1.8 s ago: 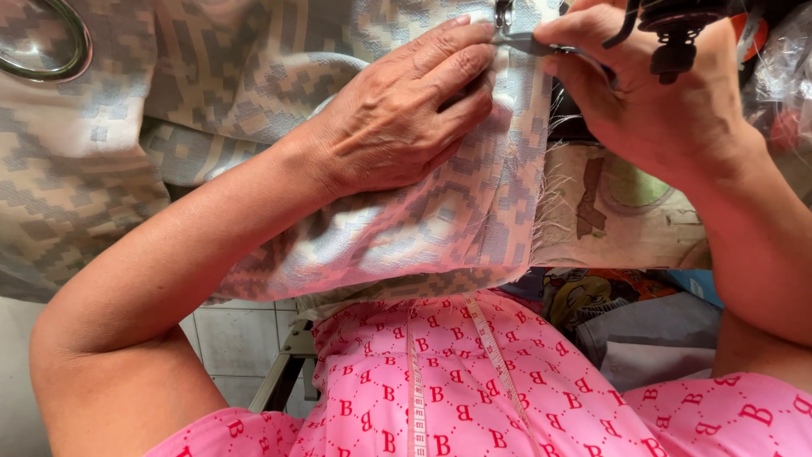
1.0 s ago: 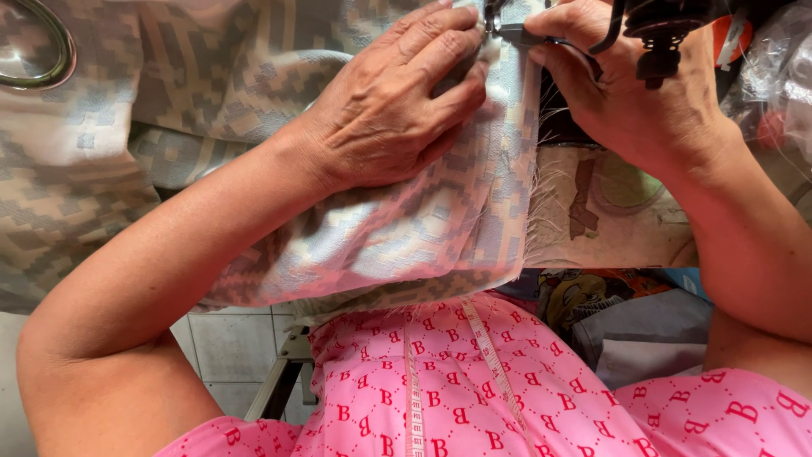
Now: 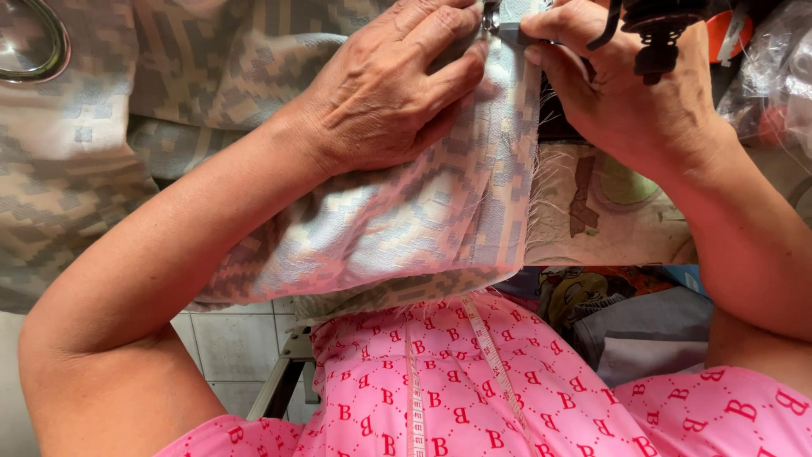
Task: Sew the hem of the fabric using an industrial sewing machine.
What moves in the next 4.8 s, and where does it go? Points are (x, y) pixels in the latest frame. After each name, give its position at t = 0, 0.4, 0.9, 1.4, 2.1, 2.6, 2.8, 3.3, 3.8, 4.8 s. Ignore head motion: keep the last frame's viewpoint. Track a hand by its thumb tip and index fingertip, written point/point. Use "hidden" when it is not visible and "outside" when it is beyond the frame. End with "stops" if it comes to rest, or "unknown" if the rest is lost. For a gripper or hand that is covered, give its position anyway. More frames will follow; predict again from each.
blue and cream patterned curtain fabric: (260, 108) (258, 111) (266, 106) (266, 108) (249, 113) (224, 104) (246, 137) (284, 193) (317, 166) (134, 427)
blue-handled thread snips: (543, 39) (564, 50) (568, 51) (567, 48) (537, 51) hidden hidden hidden hidden (462, 146)
left hand: (469, 77)/(476, 57) (469, 72)/(475, 50) (481, 59)/(467, 63) (478, 68)/(464, 68) (476, 55)/(467, 64) (462, 52)/(465, 56) unknown
right hand: (537, 35)/(537, 28) (547, 42)/(551, 29) (536, 60)/(543, 33) (543, 60)/(546, 32) (536, 44)/(539, 31) outside/(650, 3) unknown

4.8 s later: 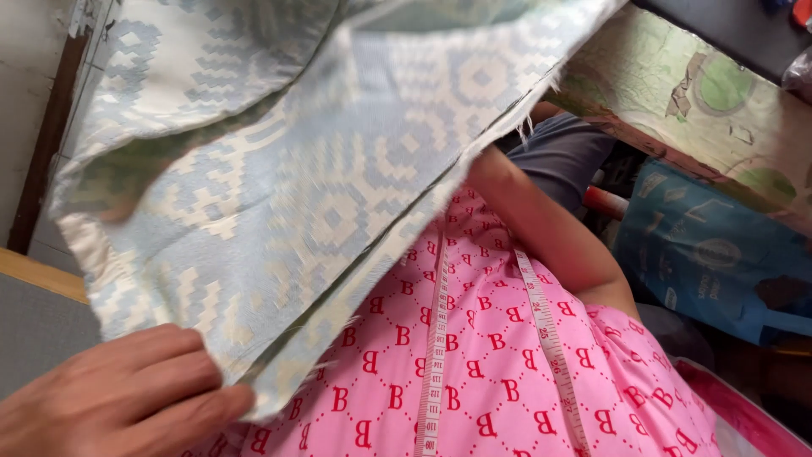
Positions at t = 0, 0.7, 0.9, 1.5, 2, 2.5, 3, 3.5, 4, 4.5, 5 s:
blue and cream patterned curtain fabric: (304, 159) (304, 166) (312, 158) (343, 128) outside outside outside outside outside outside outside
left hand: (241, 419)/(239, 402) (262, 391)/(271, 387) (266, 399)/(272, 389) (243, 392)/(264, 358) (444, 158)/(456, 117) (630, 40)/outside (607, 30)/(631, 13) (612, 38)/(633, 28) (627, 13)/(659, 16) (642, 30)/(651, 23) (640, 59)/(648, 32)
right hand: (440, 190)/(425, 155) (525, 138)/(492, 129) (532, 151)/(518, 131) (498, 189)/(496, 142) (531, 196)/(521, 169) (575, 223)/(552, 212) (655, 121)/(654, 88) (642, 97)/(652, 80) (644, 102)/(651, 81) (645, 107)/(652, 84) (735, 53)/(746, 39)

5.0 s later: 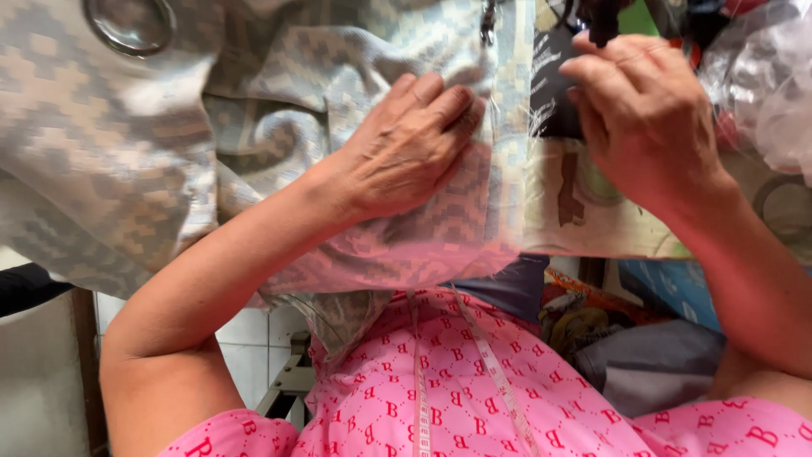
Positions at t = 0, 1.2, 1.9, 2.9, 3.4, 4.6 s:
blue and cream patterned curtain fabric: (279, 140) (229, 126) (296, 124) (302, 129) (310, 120) (300, 122)
blue-handled thread snips: hidden (581, 60) (552, 67) (556, 61) (552, 77) (548, 69)
left hand: (473, 137)/(469, 109) (483, 157)/(486, 120) (482, 163)/(488, 120) (481, 155)/(490, 110) (495, 104)/(487, 97) (488, 110)/(481, 105)
right hand: (568, 86)/(569, 74) (561, 80)/(566, 39) (534, 72)/(530, 52) (540, 71)/(542, 48) (534, 83)/(532, 63) (533, 72)/(531, 54)

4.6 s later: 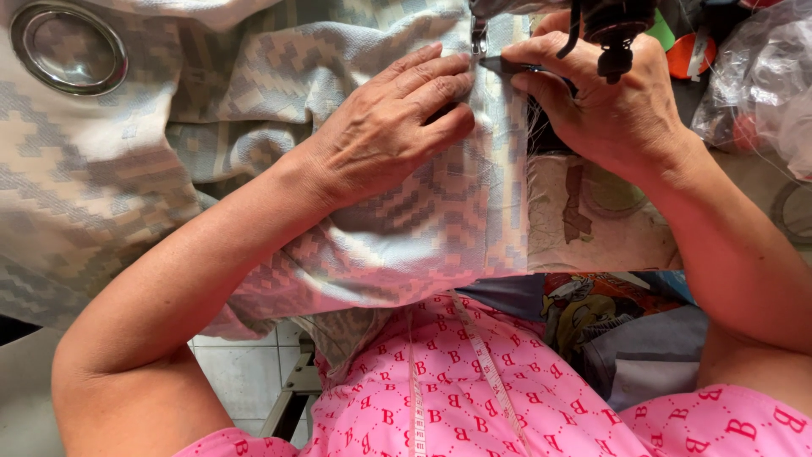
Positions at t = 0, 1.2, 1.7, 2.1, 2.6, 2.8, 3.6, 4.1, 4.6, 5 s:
blue and cream patterned curtain fabric: (266, 140) (262, 136) (258, 132) (260, 133) (256, 133) (258, 131) (271, 146) (281, 149) (275, 152) (275, 154)
blue-handled thread snips: (533, 69) (533, 71) (546, 61) (535, 80) (538, 72) (543, 71) (529, 82) (528, 86) (530, 88) (538, 90)
left hand: (469, 117)/(461, 113) (476, 105)/(463, 106) (477, 95)/(464, 93) (476, 93)/(469, 88) (471, 86)/(464, 87) (474, 84)/(466, 82) (465, 135)/(453, 135) (448, 112)/(455, 116) (475, 130)/(473, 114) (480, 126)/(476, 119)
right hand: (519, 68)/(514, 51) (519, 74)/(513, 56) (532, 63)/(528, 46) (520, 79)/(515, 64) (519, 73)/(518, 59) (527, 69)/(526, 53) (512, 88)/(513, 67) (515, 88)/(513, 67) (520, 93)/(517, 71) (527, 86)/(522, 70)

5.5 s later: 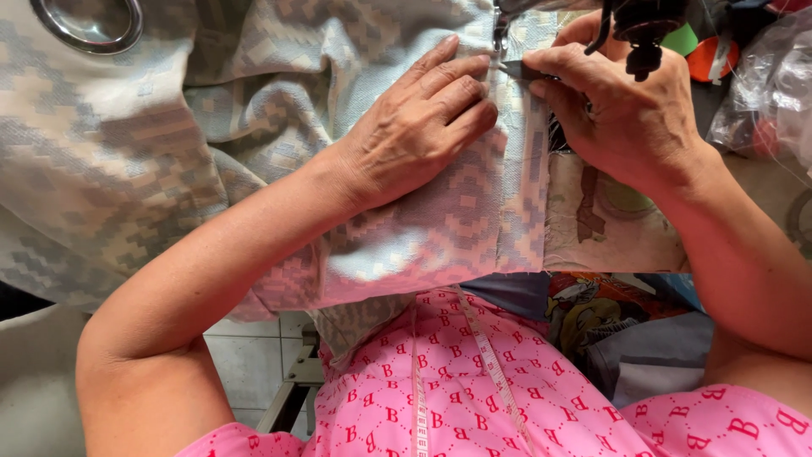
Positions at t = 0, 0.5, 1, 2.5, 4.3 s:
blue and cream patterned curtain fabric: (279, 140) (280, 137) (282, 132) (280, 136) (329, 138)
blue-handled thread snips: (548, 76) (565, 66) (553, 72) (552, 74) outside
left hand: (495, 119)/(484, 110) (485, 100)/(484, 97) (489, 95)/(484, 92) (491, 75)/(483, 80) outside
right hand: (539, 72)/(534, 60) (548, 66)/(544, 43) (540, 69)/(534, 53) (542, 69)/(531, 56) (417, 303)/(415, 272)

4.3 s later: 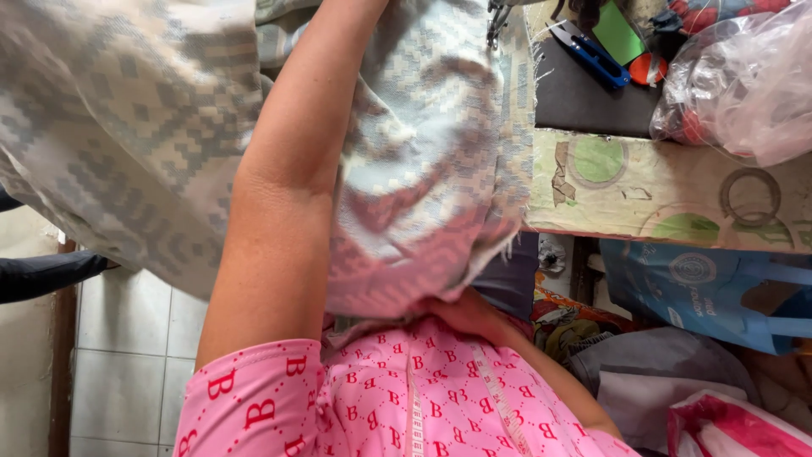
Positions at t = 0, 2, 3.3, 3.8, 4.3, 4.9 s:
blue and cream patterned curtain fabric: (349, 146) (338, 138) (346, 154) (334, 147) (364, 139) (365, 131)
left hand: (439, 25)/(423, 27) outside unknown
right hand: (413, 305)/(411, 281) (468, 235)/(492, 210) (472, 305)/(470, 283) (529, 260)/(526, 244) (595, 194)/(593, 193) (537, 173)/(531, 161)

